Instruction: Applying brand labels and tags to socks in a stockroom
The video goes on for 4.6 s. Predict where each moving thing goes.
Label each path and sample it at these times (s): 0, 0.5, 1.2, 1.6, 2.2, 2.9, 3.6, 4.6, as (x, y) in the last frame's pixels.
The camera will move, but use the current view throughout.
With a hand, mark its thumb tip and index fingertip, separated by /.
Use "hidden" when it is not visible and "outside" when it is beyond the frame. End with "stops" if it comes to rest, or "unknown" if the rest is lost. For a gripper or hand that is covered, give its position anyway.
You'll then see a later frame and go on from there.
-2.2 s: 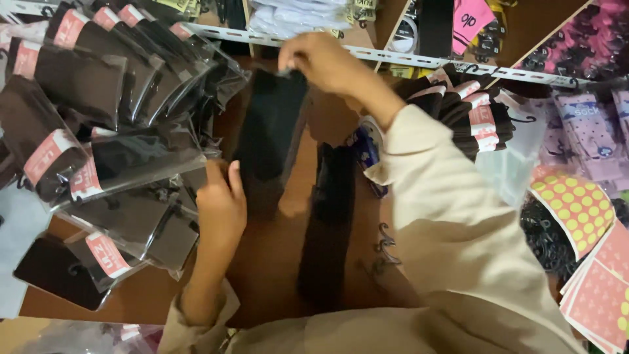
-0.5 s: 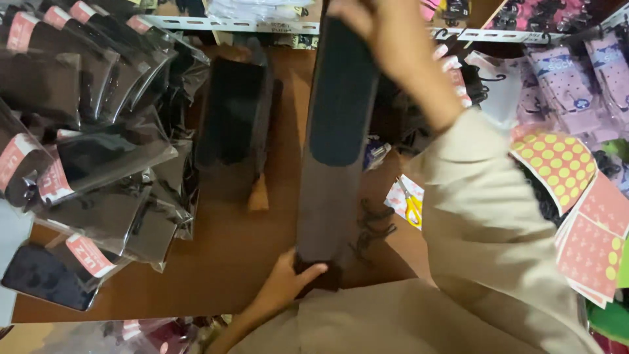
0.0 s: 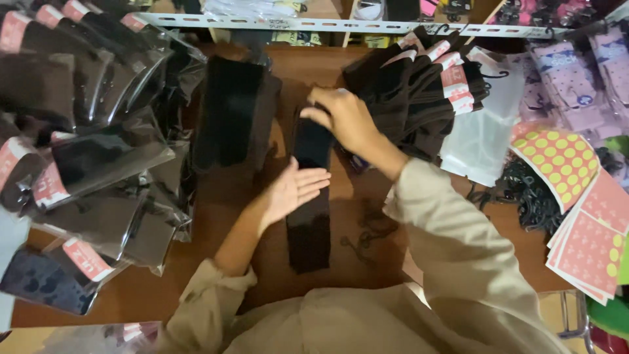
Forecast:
black and brown sock pair: (311, 187) (310, 217) (310, 234) (307, 236) (317, 232) (316, 221) (218, 114) (260, 203)
small black plastic hook: hidden hidden (319, 162) (304, 163) (293, 159) hidden hidden (271, 175)
left hand: (295, 163)/(324, 177) (322, 175)/(312, 179) (316, 206)/(308, 201) (303, 204)/(288, 199) (314, 198)/(293, 196) (311, 239)/(298, 235) (189, 147)/(180, 157) (243, 263)/(216, 210)
right hand: (300, 117)/(311, 108) (356, 210)/(364, 207) (328, 181)/(327, 173) (303, 176)/(300, 170) (293, 168)/(289, 161) (326, 160)/(316, 170) (237, 37)/(260, 49) (280, 269)/(272, 186)

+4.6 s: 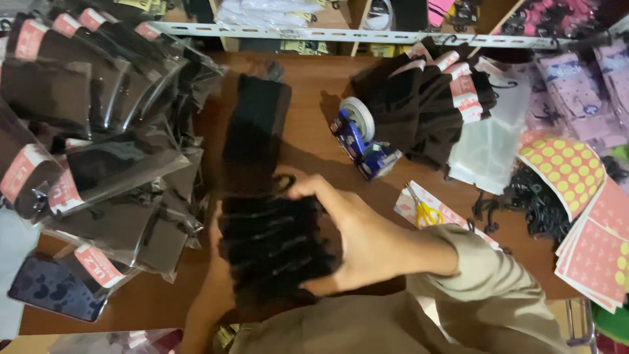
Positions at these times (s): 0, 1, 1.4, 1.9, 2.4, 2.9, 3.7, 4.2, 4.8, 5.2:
black and brown sock pair: (275, 211) (360, 230) (360, 230) (360, 230) (360, 230) (360, 230) (361, 259) (361, 263) stops
small black plastic hook: (283, 183) (352, 172) (352, 172) (352, 172) (352, 172) (352, 172) (372, 278) (371, 280) stops
yellow-handled scissors: (425, 209) (426, 204) (466, 192) stops
blue tape dispenser: (362, 138) (362, 138) (362, 138) (362, 138) (362, 138) (362, 138) (362, 138) (365, 135) (379, 148) (385, 149)
pink ULZ label band: hidden (460, 262) (460, 262) (442, 228) (357, 233) (352, 205) (360, 236) (367, 241) stops
left hand: (255, 271)/(228, 217) (381, 306)/(396, 268) (388, 286)/(407, 267) (385, 254)/(378, 189) (314, 228)/(310, 223) (322, 208)/(324, 207) (334, 242)/(350, 238) (361, 252)/(357, 246) stops
right hand: (299, 278)/(291, 196) (428, 214)/(441, 209) (470, 224)/(480, 218) (445, 247)/(452, 249) (403, 243)/(398, 235) (381, 210)/(376, 203) (387, 243)/(377, 240) (381, 170)/(392, 145) (395, 170)/(391, 174) (402, 197)/(400, 199)

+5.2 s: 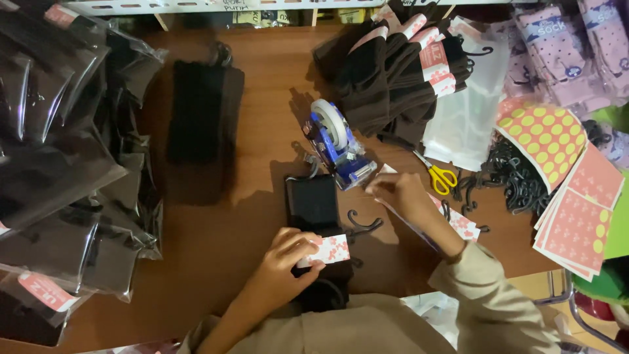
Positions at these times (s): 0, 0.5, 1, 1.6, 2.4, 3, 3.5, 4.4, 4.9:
black and brown sock pair: (322, 273) (321, 277) (418, 149) (409, 85) stops
black and brown sock pair: (313, 209) (313, 209) (313, 209) (313, 209) (313, 209) (313, 209) (312, 246) (316, 278) (317, 277)
small black plastic hook: (334, 294) (335, 295) (398, 201) (484, 71) stops
pink ULZ label band: (328, 250) (326, 250) (430, 118) (442, 77) stops
pink ULZ label band: hidden hidden hidden (403, 197) (346, 273) (307, 214) (307, 212) (321, 249) (321, 251)
left hand: (321, 260)/(316, 255) (320, 261)/(317, 254) (290, 235)/(296, 221) (336, 308)/(347, 277) (320, 283)/(321, 254) (271, 221)/(276, 214) (288, 218)/(276, 194) (317, 265)/(311, 259) (319, 263)/(311, 257)
right hand: (367, 191)/(366, 193) (346, 249)/(355, 229) (455, 152)/(460, 142) (408, 205)/(415, 196) (343, 282)/(349, 271) (338, 214)/(328, 207) (329, 218)/(331, 192) (359, 167)/(354, 173) (349, 222)/(339, 219)

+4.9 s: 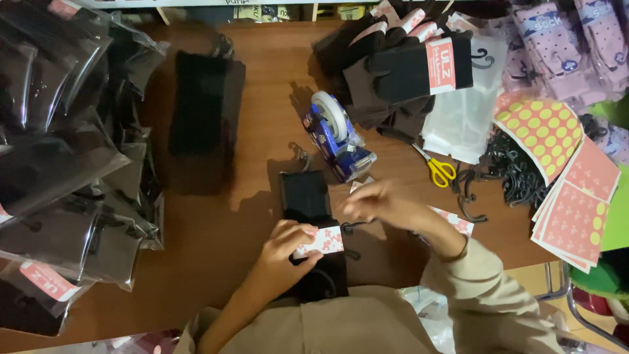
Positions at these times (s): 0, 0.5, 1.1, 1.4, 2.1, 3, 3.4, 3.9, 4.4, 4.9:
black and brown sock pair: (318, 265) (315, 261) (402, 68) stops
black and brown sock pair: (305, 199) (305, 199) (305, 199) (305, 199) (305, 199) (308, 240) (313, 259) (311, 261) (312, 264) (311, 258)
pink ULZ label band: (321, 241) (312, 235) (436, 66) stops
pink ULZ label band: hidden (403, 209) (405, 207) (395, 201) (307, 212) (305, 208) (313, 236) (316, 236) (317, 239) (309, 234)
left hand: (320, 251)/(312, 246) (303, 241)/(299, 226) (345, 284)/(350, 266) (340, 294)/(345, 275) (264, 217)/(262, 206) (285, 210)/(279, 193) (282, 244)/(305, 240) (311, 249)/(305, 248) (313, 248)/(305, 248) (307, 248)/(299, 232)
right hand: (349, 210)/(339, 208) (338, 241)/(326, 224) (404, 201)/(407, 187) (405, 202)/(400, 199) (350, 219)/(347, 202) (323, 210)/(326, 191) (337, 237)/(323, 237) (367, 162)/(362, 166) (360, 198)/(354, 203) (334, 239)/(324, 216)

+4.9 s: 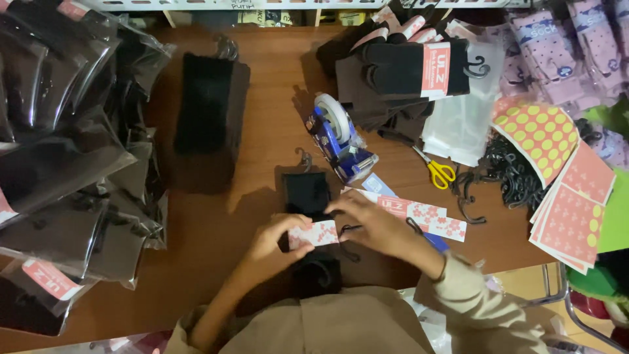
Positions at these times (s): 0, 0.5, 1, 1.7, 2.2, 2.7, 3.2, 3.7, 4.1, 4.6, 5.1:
black and brown sock pair: (314, 258) (438, 66) (417, 68) (417, 68) (417, 68) (417, 68) (417, 68) (417, 68) (417, 68) (417, 68) hidden
black and brown sock pair: (306, 197) (306, 197) (306, 197) (306, 197) (307, 235) (312, 249) (314, 259) (312, 255) (311, 256) (334, 216) (414, 66)
pink ULZ label band: (313, 234) (481, 52) (454, 68) (454, 68) (454, 68) (454, 68) (454, 68) (454, 68) (454, 68) (454, 68) hidden
pink ULZ label band: (393, 206) (393, 206) (394, 204) (299, 191) (304, 198) (307, 217) (314, 233) (314, 232) (313, 234) (337, 193) (454, 62)
left hand: (311, 247)/(304, 231) (324, 243)/(332, 230) (333, 291)/(343, 271) (263, 198)/(255, 186) (289, 204)/(279, 189) (282, 226)/(293, 217) (311, 246)/(303, 236) (314, 244)/(301, 237) (313, 243)/(302, 238) (272, 202)/(276, 192) (329, 278)/(341, 255)
right hand: (339, 239)/(328, 215) (454, 149)/(463, 127) (404, 200)/(399, 196) (338, 200)/(335, 182) (322, 202)/(326, 186) (331, 222)/(322, 219) (368, 161)/(363, 153) (370, 179)/(369, 177) (321, 229)/(332, 208) (375, 194)/(373, 190) (393, 204)/(399, 196)

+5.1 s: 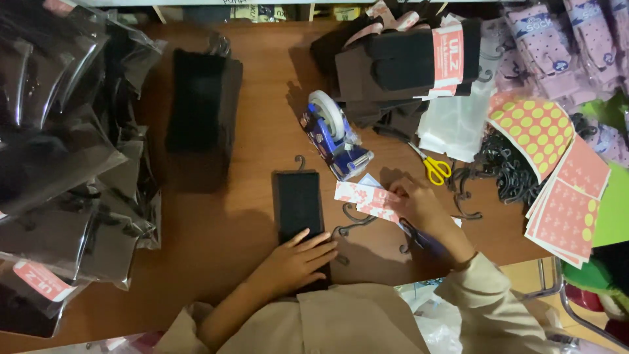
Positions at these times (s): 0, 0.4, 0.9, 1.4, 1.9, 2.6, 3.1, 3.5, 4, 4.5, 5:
black and brown sock pair: (300, 224) (300, 224) (300, 224) (287, 233) (292, 249) (297, 256) (297, 255) (296, 253) (419, 59) (402, 69) (402, 69)
stack of dark socks with hooks: (201, 120) (201, 120) (201, 120) (201, 120) (201, 120) (201, 120) (201, 120) (201, 120) (204, 116) (247, 169) (287, 233)
pink ULZ label band: (385, 202) (323, 250) (286, 200) (288, 196) (293, 219) (301, 230) (299, 229) (294, 223) (459, 38) (447, 53) (447, 53)
pink ULZ label band: hidden (407, 214) (407, 214) (407, 214) (407, 214) (407, 214) (407, 214) (407, 214) (407, 214) (404, 213) (321, 251)
left hand: (324, 277)/(335, 254) (300, 262)/(300, 233) (258, 203)/(261, 197) (271, 200)/(261, 178) (270, 233)/(278, 224) (298, 241)/(290, 234) (296, 239)/(289, 235) (288, 226)/(278, 212) (200, 121)/(162, 89) (257, 181)/(236, 157) (304, 284)/(274, 237)
right hand: (387, 202)/(393, 194) (331, 252)/(331, 242) (318, 201)/(306, 195) (303, 198)/(309, 175) (311, 222)/(305, 222) (357, 159)/(357, 159) (309, 223)/(308, 210) (315, 230)/(305, 213) (461, 112)/(478, 90) (401, 206)/(408, 206) (337, 246)/(327, 240)

